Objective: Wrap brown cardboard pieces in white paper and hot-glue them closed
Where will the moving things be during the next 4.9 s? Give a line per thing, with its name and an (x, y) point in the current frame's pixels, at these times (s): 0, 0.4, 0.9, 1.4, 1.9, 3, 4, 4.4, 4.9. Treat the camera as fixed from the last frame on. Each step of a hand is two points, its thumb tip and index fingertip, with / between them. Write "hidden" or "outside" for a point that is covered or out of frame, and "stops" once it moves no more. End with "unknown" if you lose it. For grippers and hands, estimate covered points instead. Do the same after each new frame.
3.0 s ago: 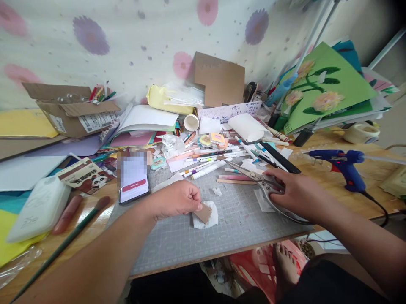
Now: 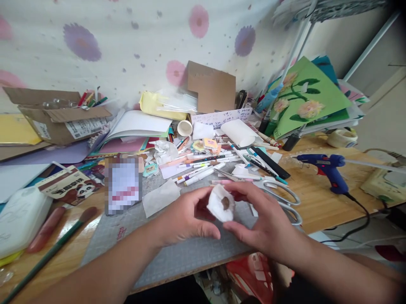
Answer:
white paper-wrapped cardboard piece: (221, 203) (191, 181) (203, 188) (234, 196) (231, 200) (218, 186) (218, 192) stops
small brown cardboard square: (211, 202) (212, 200) (233, 193) (248, 188) (246, 191) (232, 178) (236, 183) stops
blue hot glue gun: (325, 165) (325, 165) (325, 165) (325, 165) (325, 165) (345, 189) (299, 213) (295, 209) (298, 216)
left hand: (225, 228)/(226, 193) (196, 194)/(197, 168) (196, 196)/(215, 179) (227, 207)/(240, 186) (223, 208)/(237, 185) (212, 199)/(225, 173) (214, 208)/(232, 181) (214, 208)/(232, 180) (216, 212)/(231, 181)
right hand: (228, 222)/(224, 189) (217, 195)/(211, 182) (240, 191)/(235, 188) (265, 184)/(257, 178) (244, 208)/(236, 179) (305, 201)/(299, 182) (270, 220)/(274, 229) (268, 211)/(269, 220) (266, 214)/(266, 220)

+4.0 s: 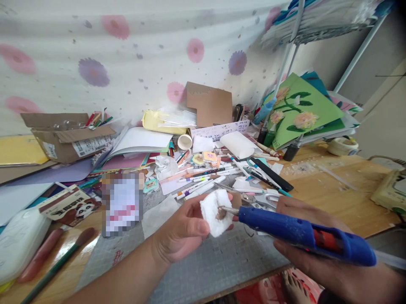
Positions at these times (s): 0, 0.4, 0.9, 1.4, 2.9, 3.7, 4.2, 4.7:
blue hot glue gun: (304, 235) (299, 229) (302, 237) (307, 244) (303, 232) (301, 235) (302, 237) (303, 239)
right hand: (274, 242)/(280, 253) (272, 232)/(274, 242) (270, 235)/(270, 241) (271, 239)/(282, 253) (281, 239)/(291, 248) (280, 242)/(286, 251) (287, 245)/(286, 251) (287, 245)/(290, 250)

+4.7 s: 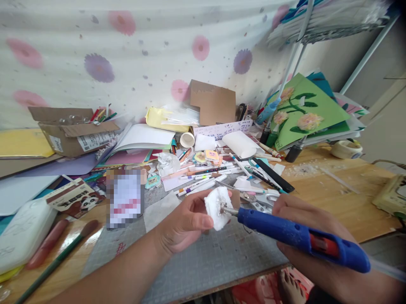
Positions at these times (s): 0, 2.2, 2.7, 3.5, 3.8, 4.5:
small brown cardboard square: (235, 198) (239, 199) (238, 202) (229, 211) stops
blue hot glue gun: (302, 236) (317, 195) stops
left hand: (216, 224)/(231, 195) (211, 217)/(231, 193) (219, 230)/(233, 196) (218, 218)/(234, 198) (226, 232)/(232, 198) (224, 234)/(226, 206)
right hand: (286, 242)/(289, 247) (365, 278)/(337, 258) (237, 195)/(240, 194) (240, 203)/(233, 203) (243, 206)/(233, 204) (232, 213)/(238, 187)

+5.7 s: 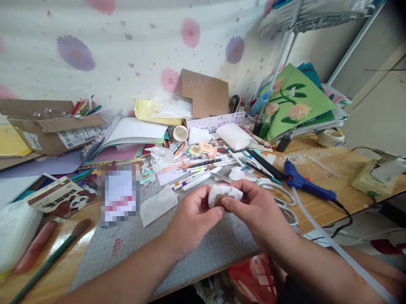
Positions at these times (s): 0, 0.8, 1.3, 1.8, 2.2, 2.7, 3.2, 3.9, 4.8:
white paper-wrapped cardboard piece: (225, 196) (201, 182) (199, 182) (206, 181) (201, 183) (201, 184) (199, 184) (216, 185) (217, 187)
small brown cardboard square: (221, 201) (200, 182) (197, 182) (204, 182) (199, 184) (199, 184) (198, 184) (216, 185) (218, 186)
blue hot glue gun: (301, 182) (301, 182) (298, 182) (337, 167) (310, 186) hidden hidden (277, 199) (287, 205)
left hand: (228, 205)/(228, 199) (204, 183)/(200, 179) (202, 180)/(200, 180) (211, 185)/(209, 175) (206, 183)/(205, 181) (205, 181)/(204, 181) (201, 179)/(203, 179) (221, 198)/(217, 173) (222, 204)/(214, 175)

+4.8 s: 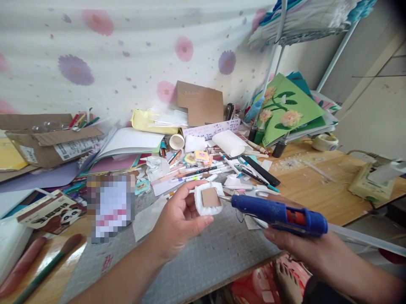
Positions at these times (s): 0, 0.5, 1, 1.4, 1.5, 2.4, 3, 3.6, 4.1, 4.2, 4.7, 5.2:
white paper-wrapped cardboard piece: (209, 198) (208, 196) (210, 199) (210, 199) (210, 200) (214, 203) (216, 206) (217, 211) stops
small brown cardboard square: (211, 198) (208, 196) (211, 198) (211, 198) (212, 199) (216, 203) (218, 206) (220, 212) stops
blue hot glue gun: (280, 216) (282, 225) (274, 233) (279, 235) (280, 236) (286, 236) (283, 235) (283, 234) (286, 232) (286, 231) (289, 228) (294, 224)
left hand: (214, 216)/(206, 186) (213, 214)/(204, 184) (217, 217)/(207, 188) (216, 218)/(206, 188) (216, 219)/(207, 188) (218, 224)/(211, 192) (219, 228)/(215, 195) (220, 232)/(219, 196) stops
right hand: (265, 228)/(261, 224) (264, 238)/(261, 236) (255, 244)/(254, 241) (259, 244)/(267, 250) (260, 243)/(271, 252) (265, 242)/(266, 248) (265, 242)/(274, 252) (266, 238)/(282, 253) (268, 243)/(259, 215) (269, 240)/(261, 220) (271, 235)/(273, 245) (276, 230)/(283, 243)

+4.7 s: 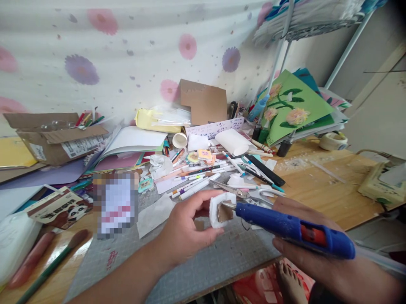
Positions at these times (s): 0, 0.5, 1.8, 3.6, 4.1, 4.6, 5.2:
white paper-wrapped cardboard piece: (223, 210) (221, 210) (220, 206) (218, 203) (219, 204) (206, 191) (205, 188)
small brown cardboard square: (225, 211) (224, 210) (222, 206) (219, 203) (221, 205) (207, 190) (205, 186)
blue hot glue gun: (296, 229) (300, 225) (294, 240) (295, 232) (309, 194) (318, 171) (322, 168)
left hand: (223, 231)/(225, 195) (224, 231)/(224, 195) (222, 227)/(219, 193) (219, 223)/(216, 190) (219, 225)/(219, 193) (210, 205)/(204, 180) (208, 199)/(201, 177)
right hand: (276, 236)/(278, 246) (281, 230)/(288, 244) (275, 245)/(283, 253) (282, 243)/(288, 250) unknown

